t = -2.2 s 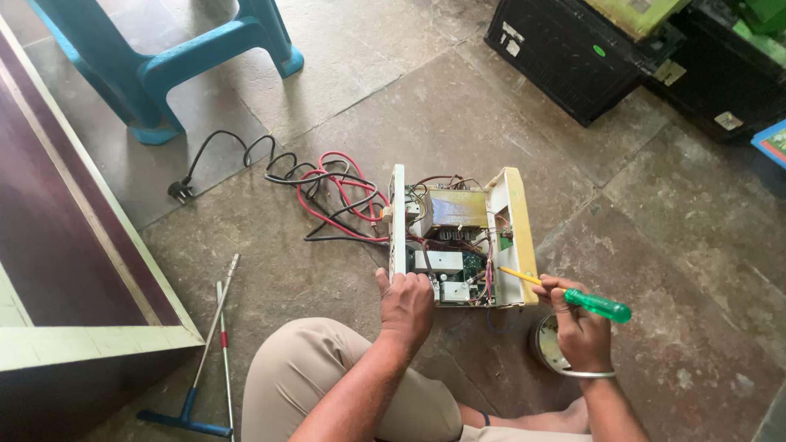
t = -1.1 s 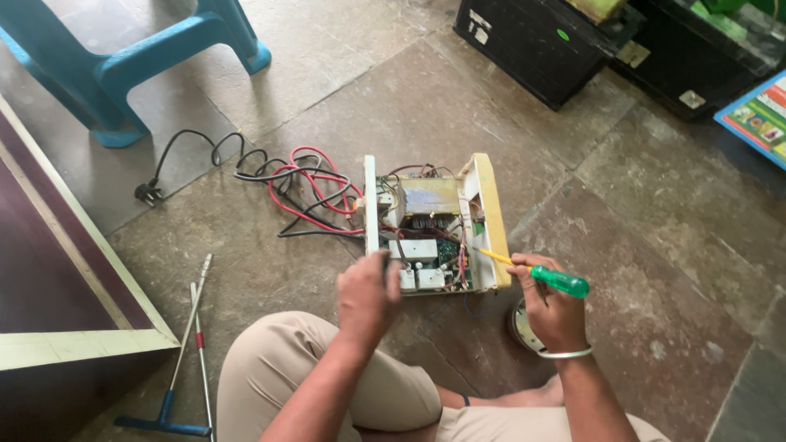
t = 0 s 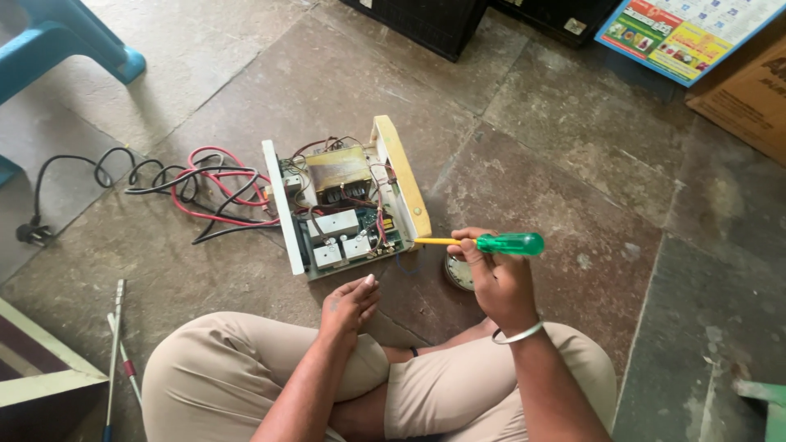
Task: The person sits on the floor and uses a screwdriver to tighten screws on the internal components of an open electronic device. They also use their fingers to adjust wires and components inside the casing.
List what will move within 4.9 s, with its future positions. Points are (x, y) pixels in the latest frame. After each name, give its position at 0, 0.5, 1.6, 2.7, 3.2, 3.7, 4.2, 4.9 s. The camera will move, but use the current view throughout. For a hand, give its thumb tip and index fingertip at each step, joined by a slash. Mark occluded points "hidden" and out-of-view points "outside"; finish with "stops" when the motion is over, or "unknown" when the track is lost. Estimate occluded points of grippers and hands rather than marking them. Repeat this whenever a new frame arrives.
screwdriver with green handle and yellow shaft: (484, 243) (451, 245) (469, 267) (447, 241) stops
left hand: (367, 281)/(370, 282) (389, 271)/(380, 259) (394, 264)/(383, 249) (392, 264)/(379, 249) (392, 265)/(377, 250) (391, 262)/(390, 253) stops
right hand: (466, 239)/(458, 235) (437, 242)/(435, 239) (445, 259)/(449, 252) (428, 242)/(430, 234) stops

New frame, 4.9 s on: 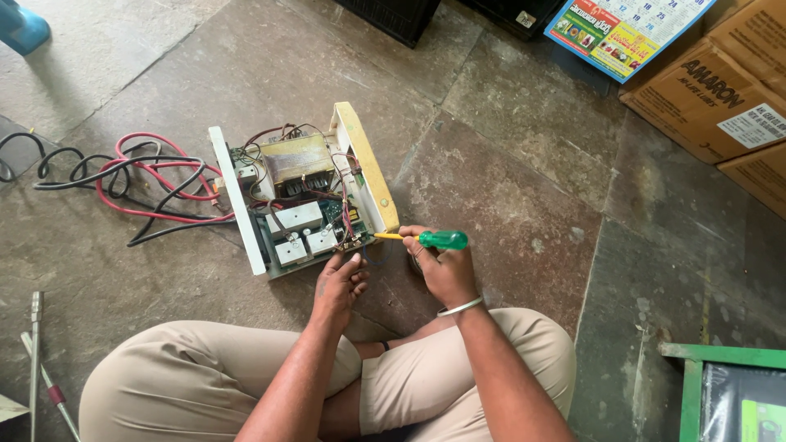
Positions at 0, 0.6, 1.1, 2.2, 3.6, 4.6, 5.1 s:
screwdriver with green handle and yellow shaft: (425, 238) (428, 233) (423, 242) (486, 286) (495, 297) (468, 272) (461, 268)
left hand: (357, 257)/(356, 248) (357, 256)/(358, 249) (359, 256)/(358, 252) (354, 259)/(358, 253) (373, 252)/(377, 253) (381, 252)/(385, 246) (387, 254)/(388, 242)
right hand: (406, 240)/(403, 230) (411, 233)/(407, 226) (405, 243)/(404, 233) (456, 281)/(451, 270) (467, 289)/(464, 276) (444, 267)/(441, 256) (435, 263)/(435, 251)

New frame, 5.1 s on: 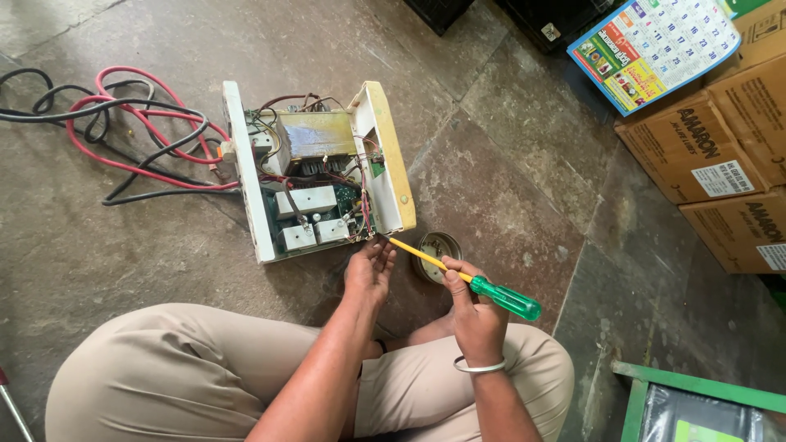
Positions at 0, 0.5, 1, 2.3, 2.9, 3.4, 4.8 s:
screwdriver with green handle and yellow shaft: (475, 282) (477, 271) (462, 241) (439, 214) (440, 207) (429, 200) (417, 184)
left hand: (376, 248)/(378, 236) (378, 248)/(380, 235) (378, 249)/(379, 235) (349, 249)/(356, 248) (342, 246)/(346, 247) (340, 241)/(350, 239) (406, 228)/(407, 198)
right hand: (451, 273)/(449, 260) (449, 263)/(448, 252) (434, 240)/(433, 228) (409, 219)/(414, 214) (411, 213)/(408, 205) (401, 213)/(402, 209) (403, 202)/(414, 192)

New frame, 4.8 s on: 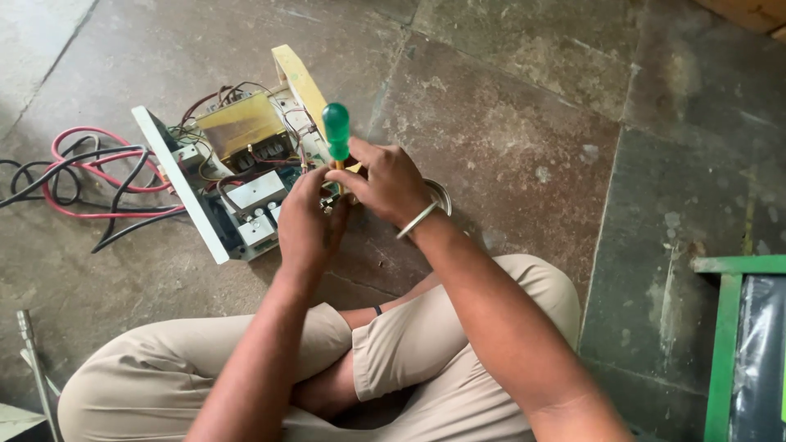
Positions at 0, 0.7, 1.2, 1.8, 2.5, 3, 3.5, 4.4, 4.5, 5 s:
screwdriver with green handle and yellow shaft: (339, 150) (341, 147) (337, 145) (336, 151) (352, 149) (348, 152) (362, 160) (393, 177) stops
left hand: (344, 200)/(333, 170) (347, 183)/(347, 165) (346, 180)/(343, 164) (348, 186)/(345, 173) (338, 182)/(339, 176) (379, 262)/(380, 265) (362, 274)/(357, 270) (295, 220)/(303, 219) (294, 219)/(302, 219) (289, 217)/(298, 215)
right hand: (330, 175)/(342, 158) (329, 166)/(336, 147) (326, 160)/(320, 145) (327, 170)/(322, 151) (331, 166)/(334, 157) (330, 172)/(330, 158) (343, 186)/(339, 168) (355, 194)/(350, 187) (356, 194)/(351, 185) (361, 190)/(354, 183)

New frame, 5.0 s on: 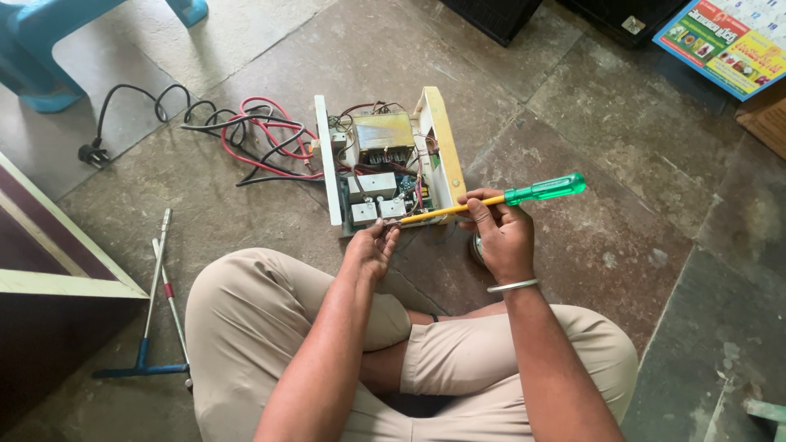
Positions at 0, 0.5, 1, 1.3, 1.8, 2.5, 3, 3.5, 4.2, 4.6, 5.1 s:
screwdriver with green handle and yellow shaft: (507, 198) (486, 205) (461, 226) (450, 234) (447, 258) (443, 256) (415, 234) (381, 211) (379, 215) (410, 237) (381, 235)
left hand: (379, 220)/(386, 222) (369, 223)/(374, 225) (360, 224)/(363, 224) (360, 224)/(363, 224) (359, 225)/(365, 226) (360, 229)/(366, 225) (359, 233)/(364, 224) (357, 232)/(363, 222) (361, 233)/(366, 229) (401, 250)/(393, 251) (396, 242)/(392, 244)
right hand: (474, 201)/(468, 196) (453, 208)/(448, 204) (429, 228)/(426, 220) (418, 238)/(416, 229) (414, 255)/(414, 242) (412, 252)/(413, 240) (386, 239)/(387, 227) (356, 221)/(362, 214) (357, 222)/(358, 213) (377, 241)/(378, 229) (361, 239)/(362, 229)

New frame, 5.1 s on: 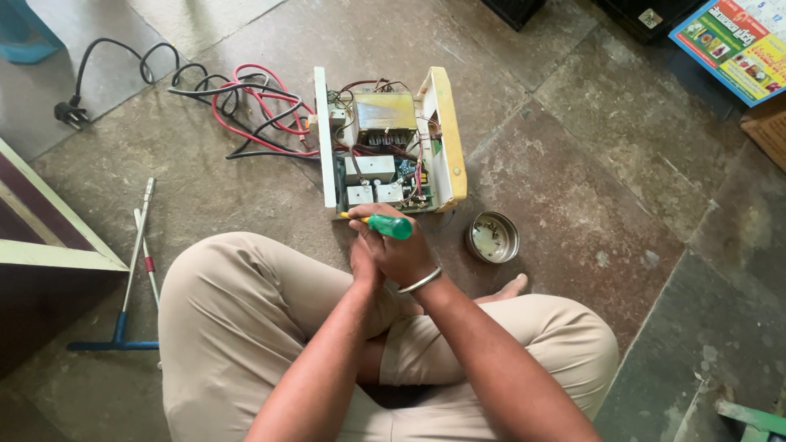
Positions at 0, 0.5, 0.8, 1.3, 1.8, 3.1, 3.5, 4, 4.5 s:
screwdriver with green handle and yellow shaft: (375, 222) (380, 216) (378, 212) (387, 208) (389, 209) (381, 217) stops
left hand: (388, 230)/(384, 232) (390, 234)/(384, 234) (368, 223)/(379, 216) (380, 231)/(374, 219) (375, 225)/(377, 228) (360, 224)/(376, 228) (361, 225)/(376, 230) (353, 227)/(374, 228) (363, 227)/(372, 233)
right hand: (353, 225)/(355, 215) (359, 219)/(363, 208) (357, 215)/(362, 204) (370, 210)/(372, 200) (368, 209)/(372, 200) (359, 217)/(359, 206) stops

